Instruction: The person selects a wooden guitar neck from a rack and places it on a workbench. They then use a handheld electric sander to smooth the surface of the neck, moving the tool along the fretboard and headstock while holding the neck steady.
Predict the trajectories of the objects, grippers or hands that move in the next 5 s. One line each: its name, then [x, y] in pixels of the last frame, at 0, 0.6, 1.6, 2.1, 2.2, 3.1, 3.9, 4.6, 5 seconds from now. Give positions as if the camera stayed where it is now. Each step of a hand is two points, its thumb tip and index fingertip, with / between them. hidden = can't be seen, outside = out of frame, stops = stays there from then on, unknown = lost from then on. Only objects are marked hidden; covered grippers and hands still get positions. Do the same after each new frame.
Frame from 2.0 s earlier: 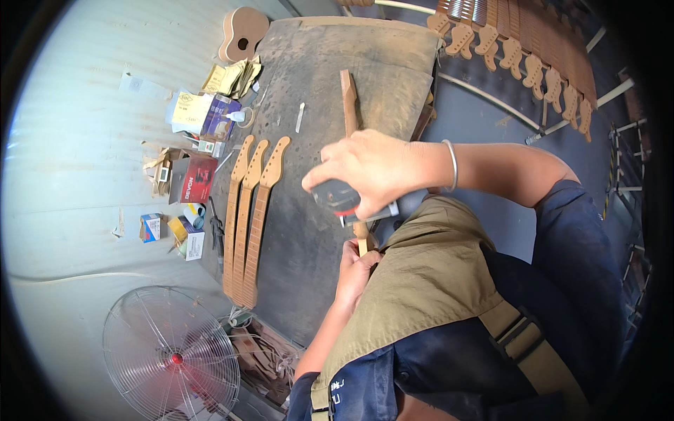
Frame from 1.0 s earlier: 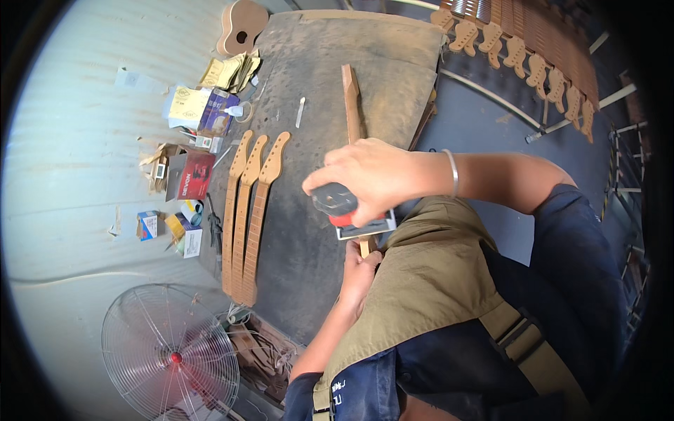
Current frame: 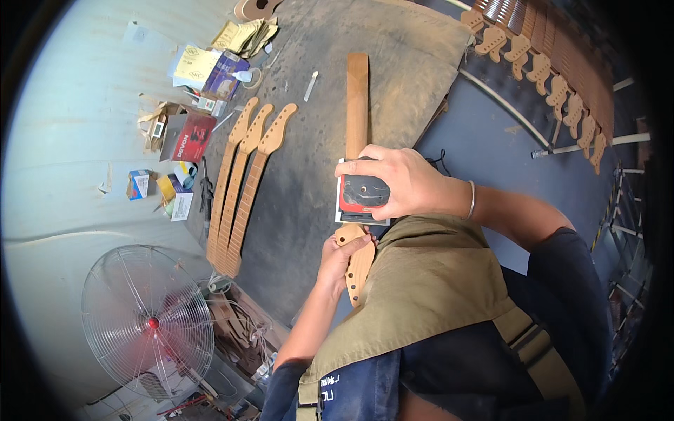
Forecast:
red and black electric palm sander: [361, 193] [367, 196] [381, 187] [354, 186] [352, 201] [355, 149] [345, 175] [453, 103] [457, 79]
wooden guitar neck: [357, 168] [357, 166] [359, 170] [356, 167] [355, 165] [360, 170] [351, 171] [236, 107] [247, 63]
left hand: [368, 237]/[364, 230] [370, 237]/[363, 230] [356, 239]/[363, 234] [361, 245]/[369, 229] [363, 252]/[369, 228] [372, 257]/[362, 229] [358, 253]/[353, 224] [247, 113]/[212, 104] [341, 59]/[338, 67]
right hand: [366, 205]/[344, 170] [372, 216]/[354, 186] [393, 215]/[372, 183] [358, 195]/[337, 165] [349, 201]/[329, 170] [349, 154]/[322, 121] [345, 183]/[328, 147] [462, 107]/[461, 73] [466, 87]/[459, 52]

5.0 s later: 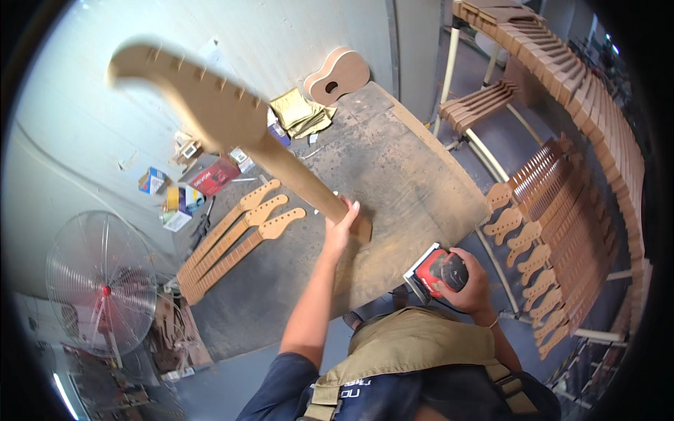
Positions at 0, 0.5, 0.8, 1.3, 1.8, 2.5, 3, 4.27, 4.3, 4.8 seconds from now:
red and black electric palm sander: [438, 273] [368, 287] [344, 289] [353, 308] [352, 308] [353, 312] [355, 323] [346, 303] [345, 297] [344, 294]
wooden guitar neck: [282, 166] [353, 290] [357, 304] [369, 288] [367, 287] [367, 289] [369, 286] [354, 306] stops
left hand: [358, 208]/[352, 210] [366, 341]/[365, 339] [370, 344]/[368, 344] [367, 350]/[362, 350] [368, 350]/[363, 351] [367, 349]/[365, 350] [369, 349]/[366, 348] [368, 351]/[365, 354] stops
right hand: [442, 281]/[455, 251] [384, 304]/[369, 278] [351, 301]/[339, 279] [359, 331]/[342, 310] [358, 326]/[344, 304] [360, 329]/[346, 307] [362, 335]/[348, 316] [351, 321]/[337, 297] stops

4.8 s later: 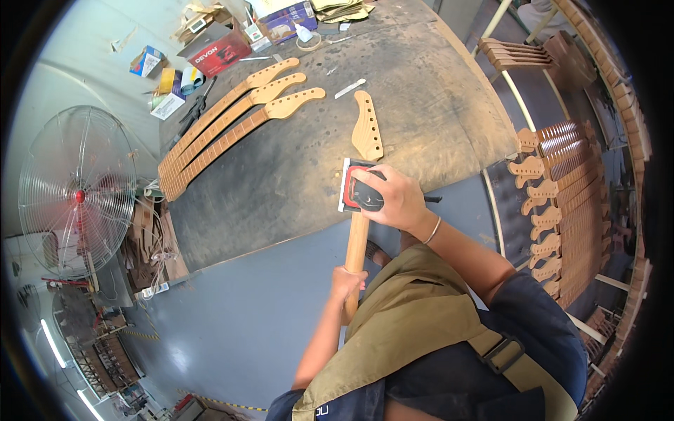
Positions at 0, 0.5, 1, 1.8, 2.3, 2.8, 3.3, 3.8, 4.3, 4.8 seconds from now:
red and black electric palm sander: [361, 188] [362, 190] [359, 197] [356, 226] [362, 228] [361, 220] [361, 242] [362, 259] [363, 266] [364, 255]
wooden guitar neck: [359, 218] [359, 218] [357, 219] [354, 203] [360, 201] [361, 202] [367, 203] [373, 205] [366, 206] [361, 204]
left hand: [367, 275]/[361, 276] [365, 277]/[363, 277] [363, 284]/[360, 277] [360, 286]/[355, 279] [365, 279]/[360, 278] [369, 273]/[365, 274] [373, 284]/[372, 288] [371, 281]/[365, 282] stops
right hand: [362, 218]/[355, 185] [365, 221]/[358, 188] [370, 224]/[359, 196] [365, 250]/[353, 223] [370, 247]/[356, 219] [367, 241]/[353, 213] [366, 263]/[350, 236] [361, 282]/[339, 261] [362, 293]/[346, 271] [361, 280]/[348, 256]

